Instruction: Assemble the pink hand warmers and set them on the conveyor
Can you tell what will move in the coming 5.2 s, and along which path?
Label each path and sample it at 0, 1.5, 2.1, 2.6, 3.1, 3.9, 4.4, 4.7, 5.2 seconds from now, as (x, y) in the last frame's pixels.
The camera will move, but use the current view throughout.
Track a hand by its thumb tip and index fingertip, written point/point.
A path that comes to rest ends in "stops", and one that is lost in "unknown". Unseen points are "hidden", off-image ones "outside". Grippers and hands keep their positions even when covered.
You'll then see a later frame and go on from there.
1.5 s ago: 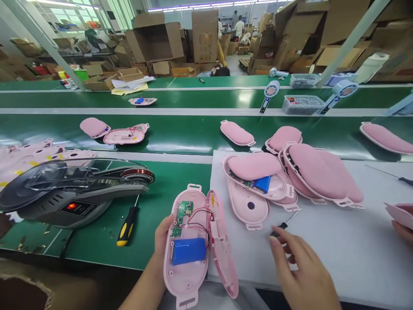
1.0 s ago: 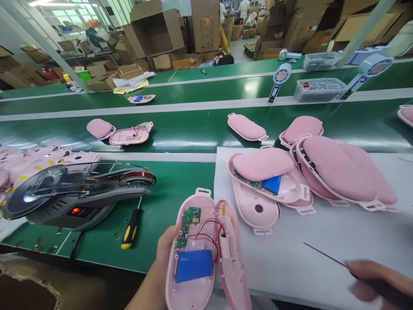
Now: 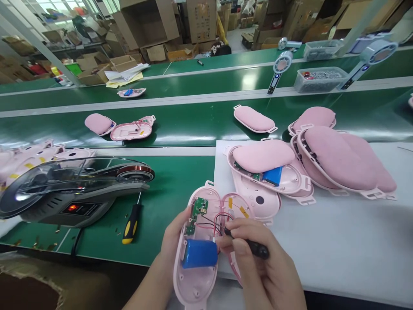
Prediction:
small black screwdriver: (242, 241) (239, 245) (234, 242) (224, 256) (226, 256) (220, 262) (286, 233) (317, 220) (317, 220)
pink hand warmer: (205, 245) (209, 237) (209, 238) (208, 238) (208, 239) (209, 238) (213, 235) (214, 237) (205, 242)
left hand: (197, 205)/(223, 218) (196, 202)/(227, 210) (197, 200)/(223, 210) (195, 204)/(223, 212) (195, 205)/(219, 211) (195, 205)/(222, 210) (194, 205)/(217, 219) (195, 209)/(214, 217) (196, 209)/(214, 223)
right hand: (240, 241)/(231, 240) (234, 242)/(227, 238) (229, 242)/(224, 234) (217, 244)/(210, 239) (217, 248)/(213, 242) (216, 258)/(214, 249) unknown

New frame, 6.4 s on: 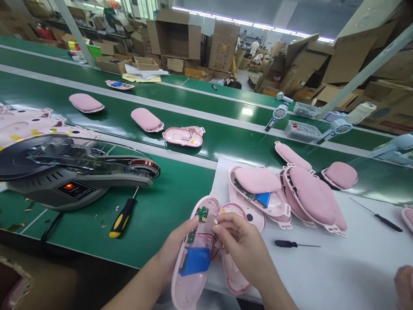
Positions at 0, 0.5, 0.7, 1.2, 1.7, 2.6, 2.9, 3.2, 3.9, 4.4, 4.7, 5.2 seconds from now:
left hand: (202, 218)/(217, 231) (205, 219)/(217, 210) (204, 218)/(218, 205) (203, 216)/(216, 203) (201, 212)/(217, 209) (197, 217)/(211, 205) (198, 220)/(211, 204) (202, 219)/(215, 202) (194, 227)/(193, 201) (193, 224)/(192, 224) (189, 220)/(196, 209) (190, 226)/(203, 199)
right hand: (216, 226)/(212, 223) (213, 223)/(216, 235) (215, 227)/(217, 235) (221, 223)/(215, 230) (225, 236)/(215, 233) (211, 228)/(215, 241) (214, 231)/(218, 239) (215, 226)/(218, 238) (227, 259)/(227, 245) (221, 246)/(219, 237) (213, 255)/(217, 238) (211, 256)/(220, 232)

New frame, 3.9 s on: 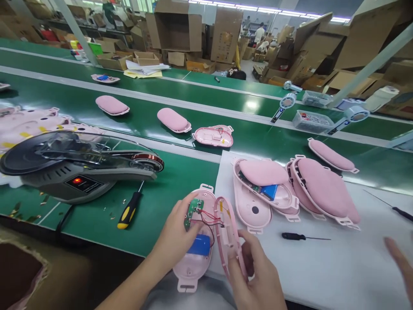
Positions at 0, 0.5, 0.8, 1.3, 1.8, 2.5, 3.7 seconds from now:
left hand: (198, 220)/(197, 194) (197, 216)/(197, 217) (193, 213)/(200, 202) (194, 219)/(207, 193) (195, 224)/(209, 196) (194, 228)/(209, 204) (194, 202)/(209, 191)
right hand: (232, 251)/(232, 237) (225, 238)/(224, 229) (218, 246)/(222, 230) (216, 247)/(224, 224) (213, 247)/(223, 225) (211, 246)/(223, 228) (222, 231)/(226, 211)

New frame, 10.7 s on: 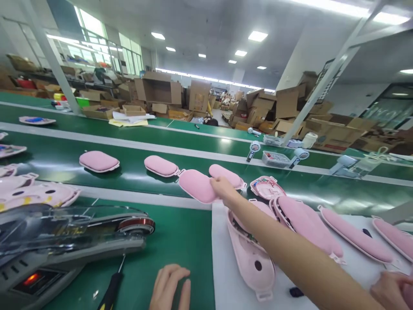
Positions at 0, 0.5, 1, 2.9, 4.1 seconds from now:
pink hand warmer: (197, 185) (238, 185) stops
pink hand warmer: (227, 177) (225, 176) (184, 227) outside outside
right hand: (212, 182)/(215, 181) (219, 174)/(222, 170) (186, 257)/(191, 201) (227, 276)/(220, 291) (228, 267)/(216, 272)

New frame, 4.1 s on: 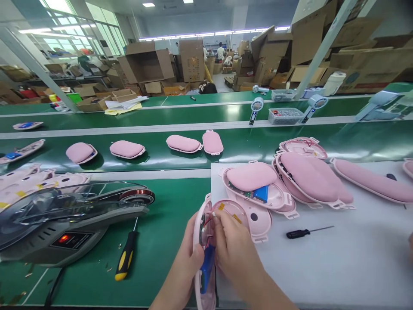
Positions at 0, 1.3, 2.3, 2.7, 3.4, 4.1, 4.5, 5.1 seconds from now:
pink hand warmer: (210, 251) (213, 252) (212, 250) (211, 255) (210, 258) (210, 263) (212, 255) (213, 253)
left hand: (196, 240)/(205, 210) (193, 235)/(210, 214) (192, 228)/(208, 208) (193, 230)/(206, 210) (194, 234)/(206, 212) (197, 246)/(207, 211) (195, 230)/(209, 211) (205, 232)/(198, 217)
right hand: (218, 220)/(209, 225) (219, 231)/(219, 242) (222, 210)/(219, 218) (217, 211)/(215, 220) (204, 243)/(212, 245) (223, 236)/(222, 246) (216, 231)/(213, 242) (236, 265)/(240, 235)

